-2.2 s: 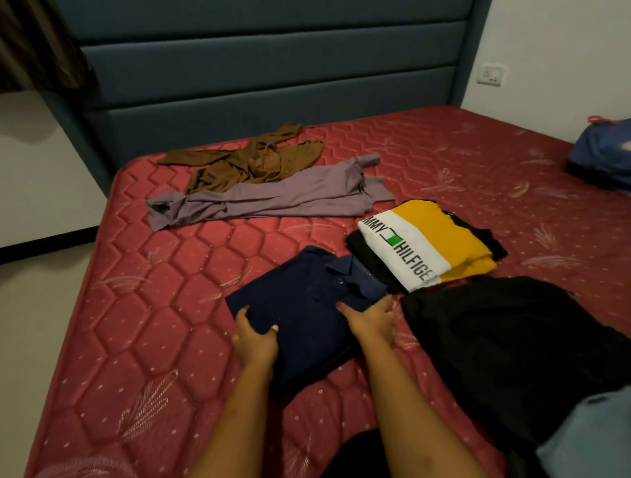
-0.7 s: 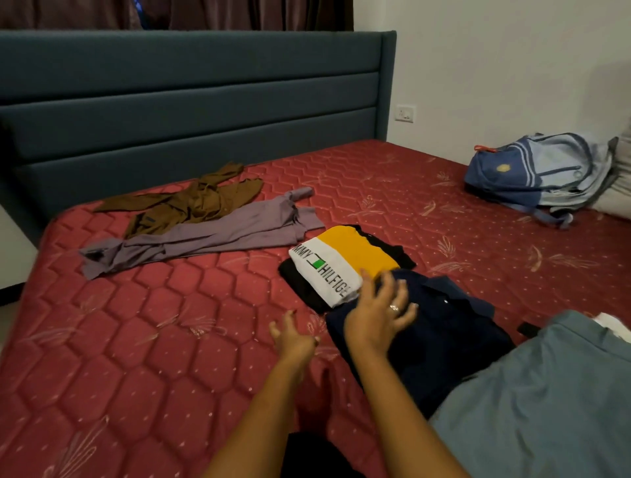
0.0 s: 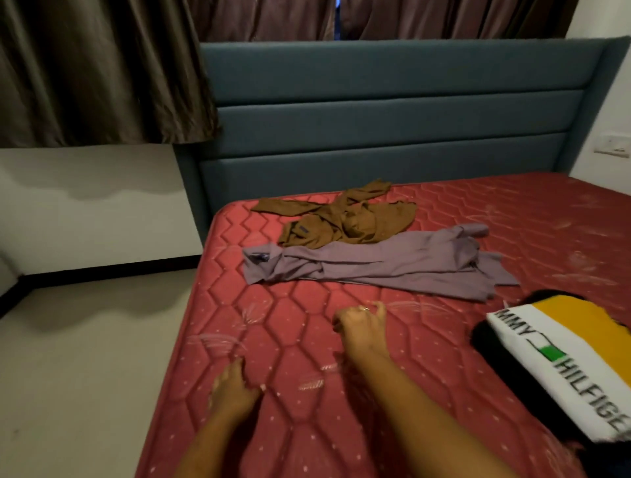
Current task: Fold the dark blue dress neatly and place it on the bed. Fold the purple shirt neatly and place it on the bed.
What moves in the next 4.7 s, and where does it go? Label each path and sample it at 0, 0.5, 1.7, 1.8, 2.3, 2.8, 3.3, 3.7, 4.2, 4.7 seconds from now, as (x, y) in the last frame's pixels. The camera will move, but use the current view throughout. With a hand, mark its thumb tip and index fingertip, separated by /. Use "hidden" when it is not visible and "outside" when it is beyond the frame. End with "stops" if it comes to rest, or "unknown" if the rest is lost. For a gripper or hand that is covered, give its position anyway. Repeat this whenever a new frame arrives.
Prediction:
purple long-sleeved shirt: (380, 262) (380, 262) (376, 264) (375, 268) (299, 370) (281, 428) (255, 434) (224, 405) outside outside
left hand: (270, 384)/(239, 356) (271, 394)/(251, 330) (277, 389)/(258, 327) (279, 384)/(257, 327) (226, 402)/(244, 403) (184, 448)/(221, 435) (157, 417)/(188, 407) (130, 366)/(146, 360) (249, 437)/(227, 359) (72, 472)/(91, 437)
right hand: (341, 326)/(338, 326) (344, 291)/(341, 281) (345, 287)/(348, 287) (339, 292)/(345, 297) (298, 460)/(303, 458) outside/(291, 435) (259, 462)/(261, 395) (352, 295)/(330, 283) (116, 454)/(107, 463) (350, 472)/outside

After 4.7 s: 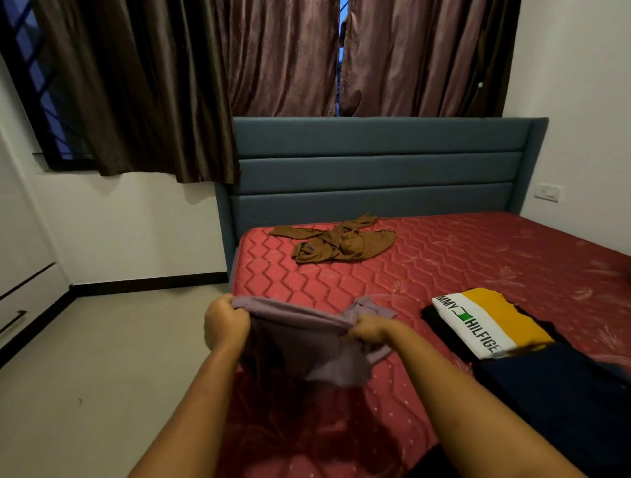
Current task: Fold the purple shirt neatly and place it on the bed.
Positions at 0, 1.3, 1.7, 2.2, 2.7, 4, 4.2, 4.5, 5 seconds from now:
purple long-sleeved shirt: (308, 340) (290, 331) (306, 347) (311, 367) (320, 188) (331, 350) (332, 342) (337, 335) (328, 339)
left hand: (238, 314)/(238, 308) (239, 261)/(234, 262) (305, 298)/(302, 272) (235, 315)/(238, 328) (244, 131)/(244, 141) (259, 416)/(246, 410) (258, 374)/(253, 371) (271, 342)/(268, 340) (399, 393)/(385, 361)
right hand: (343, 334)/(352, 340) (308, 306)/(319, 308) (282, 291)/(290, 295) unknown

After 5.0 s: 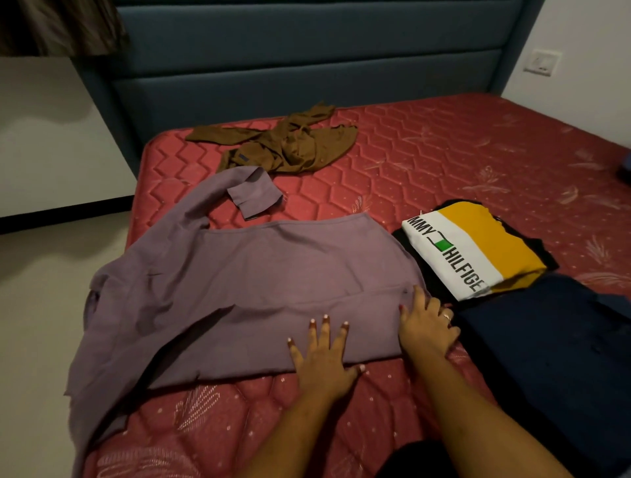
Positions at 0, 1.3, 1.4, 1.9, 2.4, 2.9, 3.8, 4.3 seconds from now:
purple long-sleeved shirt: (266, 296) (268, 298) (269, 298) (273, 298) (271, 298) (244, 300) (231, 299) (259, 303)
left hand: (359, 360)/(342, 317) (313, 364)/(293, 320) (315, 365)/(293, 320) (285, 375)/(255, 331) (170, 389)/(160, 376) (47, 304)/(49, 317) (66, 362)/(53, 368) (135, 385)/(143, 347)
right hand: (405, 307)/(419, 288) (410, 316)/(417, 295) (402, 310)/(410, 291) (324, 334)/(327, 308) (190, 377)/(194, 357) (174, 346)/(155, 311) (140, 389)/(158, 351) (225, 375)/(210, 344)

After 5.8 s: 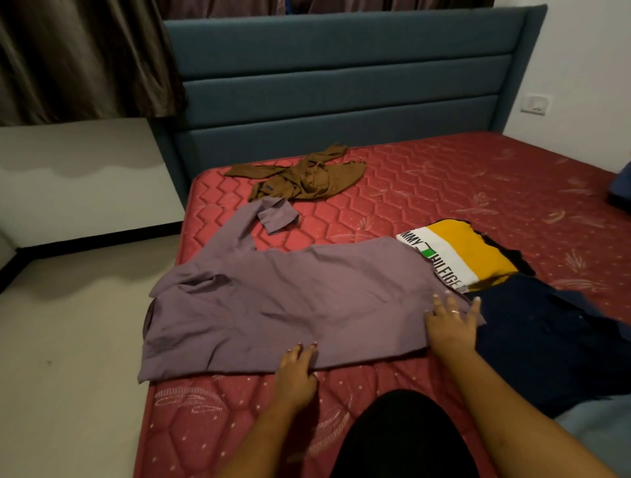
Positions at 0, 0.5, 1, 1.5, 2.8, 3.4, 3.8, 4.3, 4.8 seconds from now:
purple long-sleeved shirt: (296, 307) (308, 303) (285, 311) (278, 305) (270, 299) (271, 306) (278, 303) (283, 308) (296, 302)
left hand: (307, 372)/(305, 340) (172, 374)/(147, 372) (126, 372)/(124, 377) (199, 359)/(196, 336) (218, 366)/(210, 323) (217, 361)/(200, 313) (217, 362)/(205, 311) (216, 353)/(200, 333) (227, 360)/(194, 331)
right hand: (425, 316)/(418, 307) (231, 385)/(214, 355) (213, 398)/(196, 356) (202, 331)/(201, 325) (199, 281)/(200, 270) (233, 270)/(231, 265) (213, 288)/(211, 285) (305, 291)/(299, 294) (286, 327)/(275, 325)

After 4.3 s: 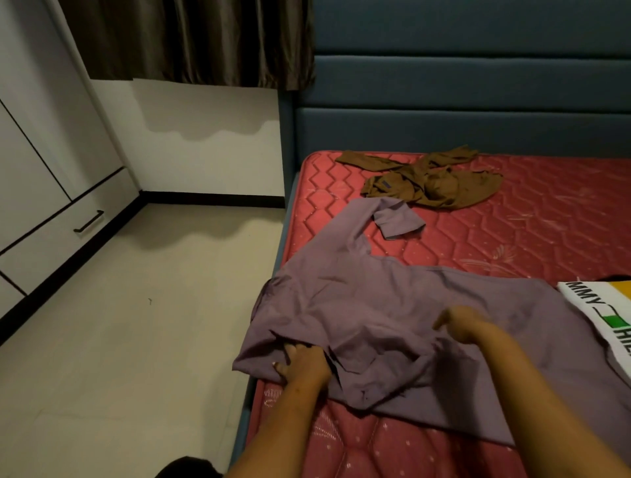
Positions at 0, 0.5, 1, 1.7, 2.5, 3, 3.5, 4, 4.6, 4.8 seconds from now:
purple long-sleeved shirt: (414, 340) (438, 341) (432, 340) (426, 343) (427, 343) (422, 340) (432, 341) (426, 348) (403, 344) (405, 343)
left hand: (330, 366)/(312, 336) (346, 382)/(315, 336) (393, 404)/(385, 370) (458, 430)/(466, 405) (485, 459)/(507, 424) (516, 467)/(530, 436) (449, 416)/(444, 377) (268, 374)/(266, 370) (267, 360)/(261, 361) (259, 367)/(255, 367)
right hand: (446, 329)/(432, 326) (418, 365)/(403, 358) (506, 377)/(499, 373) (589, 439)/(569, 427) (609, 430)/(589, 414) (595, 415)/(576, 366) (475, 381)/(466, 345) (326, 382)/(316, 353) (307, 377)/(293, 355) (309, 369)/(306, 337)

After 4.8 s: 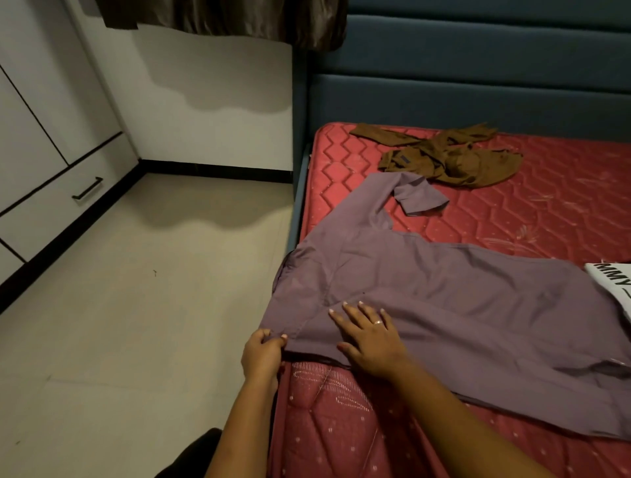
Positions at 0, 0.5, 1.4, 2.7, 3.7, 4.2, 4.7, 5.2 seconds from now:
purple long-sleeved shirt: (439, 317) (441, 314) (452, 314) (445, 370) (428, 363) (444, 374) (434, 361) (436, 366)
left hand: (284, 338)/(281, 338) (280, 338)/(276, 334) (485, 405)/(466, 354) (397, 452)/(415, 416) (261, 355)/(250, 332) (272, 359)/(268, 329) (429, 416)/(394, 367) (520, 434)/(480, 384)
right hand: (338, 341)/(333, 309) (366, 318)/(369, 291) (573, 410)/(561, 359) outside (307, 411)/(307, 362) (332, 436)/(323, 389) (469, 445)/(437, 402) (585, 410)/(563, 373)

